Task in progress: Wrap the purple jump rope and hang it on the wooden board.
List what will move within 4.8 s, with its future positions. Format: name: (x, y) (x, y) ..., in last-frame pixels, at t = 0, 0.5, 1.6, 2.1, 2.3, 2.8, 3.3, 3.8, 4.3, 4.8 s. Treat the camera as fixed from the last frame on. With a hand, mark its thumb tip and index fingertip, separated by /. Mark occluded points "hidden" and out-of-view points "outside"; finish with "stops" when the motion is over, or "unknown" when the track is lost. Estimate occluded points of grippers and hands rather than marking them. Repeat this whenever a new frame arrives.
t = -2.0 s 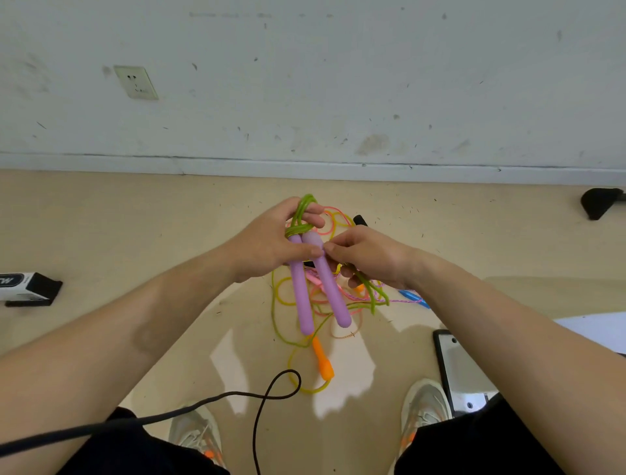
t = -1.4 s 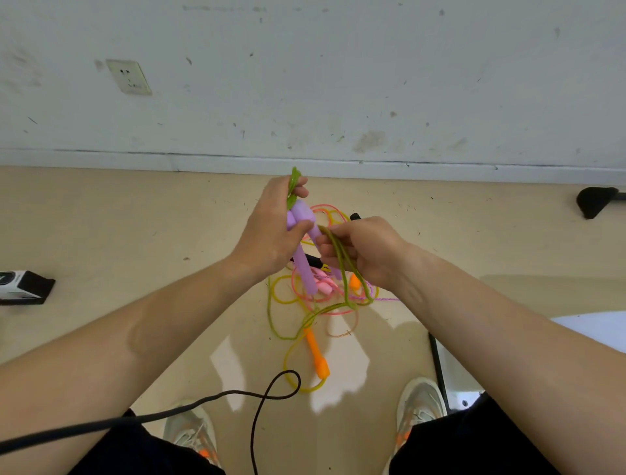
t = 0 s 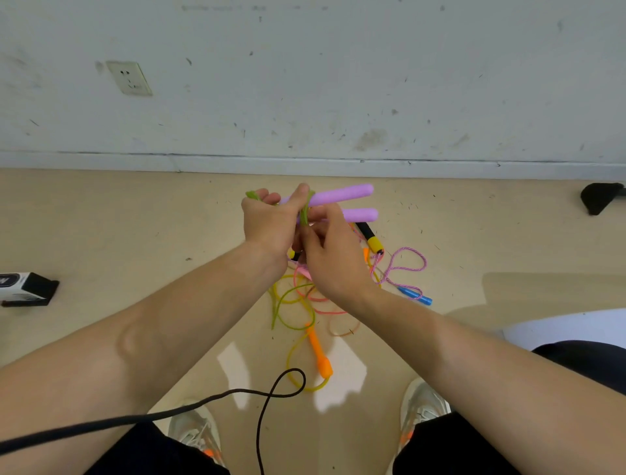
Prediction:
green jump rope with purple handles: (318, 201) (306, 200) (296, 236) (289, 201) (293, 202) (290, 204) (295, 201) (299, 236) (299, 251) (293, 243)
left hand: (303, 186)/(270, 191) (305, 185)/(274, 186) (303, 229)/(291, 179) (288, 188)/(248, 157) (287, 188)/(244, 170) (293, 194)/(245, 182) (289, 192)/(259, 176) (294, 227)/(289, 182) (300, 244)/(295, 192) (301, 241)/(290, 184)
right hand: (306, 225)/(304, 221) (296, 227)/(301, 264) (335, 219)/(328, 238) (290, 238)/(278, 204) (291, 248)/(286, 200) (284, 255)/(277, 226) (310, 262)/(303, 266) (329, 242)/(337, 261) (319, 260)/(351, 266) (332, 220)/(328, 246)

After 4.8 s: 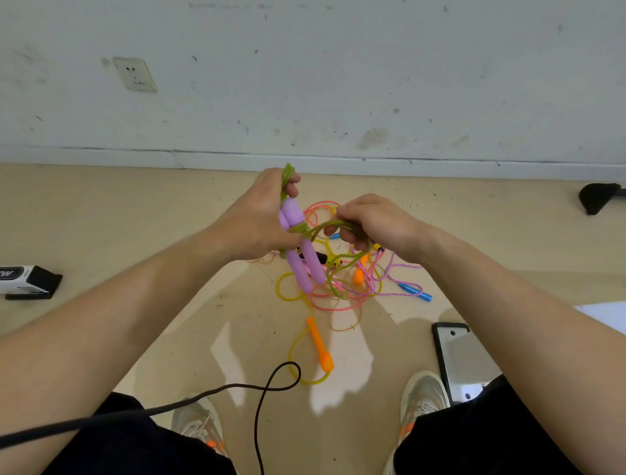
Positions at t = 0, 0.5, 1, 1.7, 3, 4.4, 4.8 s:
green jump rope with purple handles: (299, 235) (292, 183) (295, 196) (303, 218) (303, 188) (288, 191) (298, 222)
left hand: (307, 233)/(297, 178) (292, 174)/(243, 142) (309, 188)/(252, 173) (309, 213)/(288, 174) (308, 184)/(253, 160) (292, 175)/(261, 177) (299, 212)/(285, 176)
right hand: (337, 213)/(333, 238) (299, 216)/(286, 229) (299, 225)/(289, 232) (333, 247)/(344, 252) (316, 201)/(318, 225) (313, 224)/(335, 256) (336, 236)/(346, 248)

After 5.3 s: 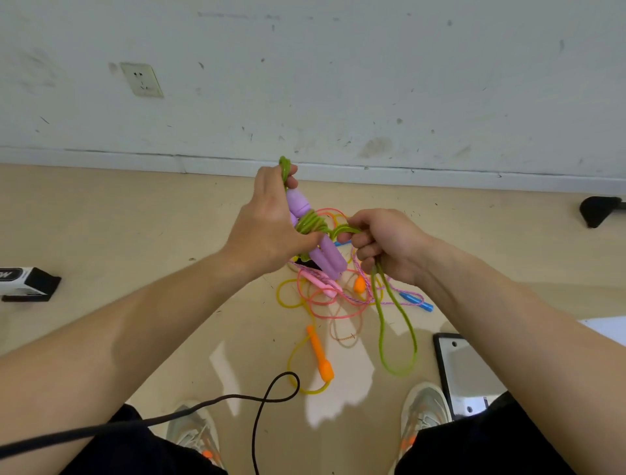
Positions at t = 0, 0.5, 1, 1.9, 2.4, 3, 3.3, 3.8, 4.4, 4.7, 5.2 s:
green jump rope with purple handles: (312, 227) (309, 210) (311, 215) (301, 201) (304, 206) (316, 233) (314, 218) (293, 192) (290, 205) (291, 210) (284, 203)
left hand: (324, 232)/(295, 169) (320, 210)/(269, 174) (315, 196)/(263, 195) (314, 195)/(253, 164) (310, 194)/(265, 177) (333, 241)/(303, 172) (330, 228)/(293, 166) (304, 186)/(251, 145) (312, 208)/(251, 181) (315, 214)/(255, 187) (310, 200)/(250, 190)
right hand: (350, 225)/(342, 234) (331, 216)/(334, 230) (333, 253)/(324, 235) (323, 227)/(330, 256) (335, 234)/(345, 262) (354, 234)/(355, 254) (340, 248)/(346, 265) (352, 214)/(339, 215) (346, 224)/(335, 227) (340, 230)/(332, 229) (316, 239)/(316, 212)

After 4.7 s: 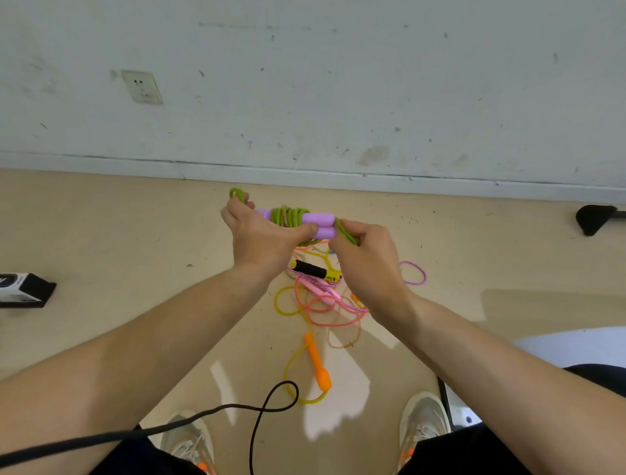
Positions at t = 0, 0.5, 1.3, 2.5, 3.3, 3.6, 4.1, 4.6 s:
green jump rope with purple handles: (289, 218) (282, 211) (281, 205) (290, 208) (305, 231) (329, 249) (332, 269) (337, 280)
left hand: (313, 222)/(253, 195) (308, 209)/(248, 198) (299, 201)/(241, 181) (309, 210)/(257, 168) (330, 230)/(295, 194) (341, 234)/(310, 196) (307, 207)/(322, 215) (307, 235)/(324, 230)
right hand: (338, 238)/(329, 237) (313, 248)/(314, 221) (333, 253)/(309, 236) (321, 240)/(319, 249) (323, 200)/(314, 228) (328, 190)/(330, 230) (325, 210)/(335, 247) (317, 231)/(342, 269)

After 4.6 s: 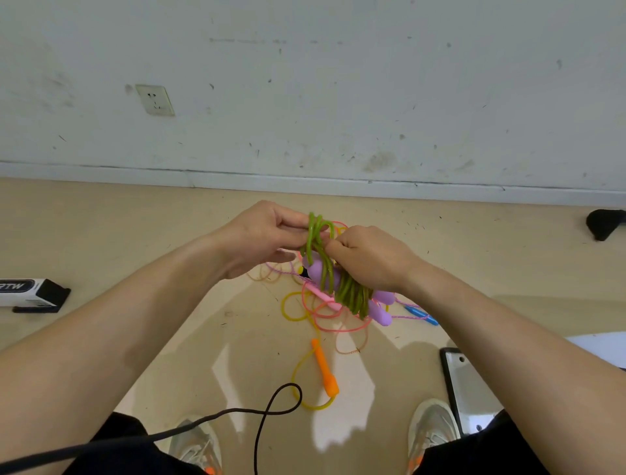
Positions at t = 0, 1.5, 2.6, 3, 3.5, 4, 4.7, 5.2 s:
green jump rope with purple handles: (344, 284) (317, 265) (323, 280) (320, 282) (329, 278) (338, 248) (313, 128) outside
left hand: (315, 240)/(331, 235) (324, 240)/(319, 237) (314, 225)/(312, 232) (323, 235)/(320, 242) (324, 223)/(324, 227) (327, 213)/(329, 209) (301, 117)/(300, 111) outside
right hand: (324, 236)/(349, 273) (332, 217)/(337, 248) (325, 257)/(335, 266) (313, 275)/(336, 268) (323, 249)/(320, 246) (336, 212)/(338, 211) (312, 108)/(312, 107) outside

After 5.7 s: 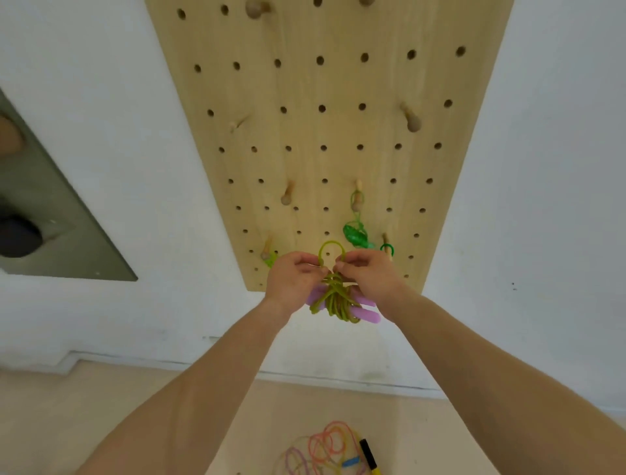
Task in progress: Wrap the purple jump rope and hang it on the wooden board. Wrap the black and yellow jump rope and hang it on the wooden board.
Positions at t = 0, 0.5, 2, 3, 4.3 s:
green jump rope with purple handles: (337, 298) (289, 242) (293, 225) hidden hidden
jump rope with black and yellow handles: (367, 454) (367, 454) (367, 454) (367, 454) outside
left hand: (326, 272)/(319, 264) (278, 216)/(274, 211) (294, 253)/(285, 251) (313, 419)/(309, 411) outside
right hand: (338, 266)/(339, 266) (296, 211)/(296, 210) (358, 245)/(360, 235) (339, 410)/(340, 398) outside

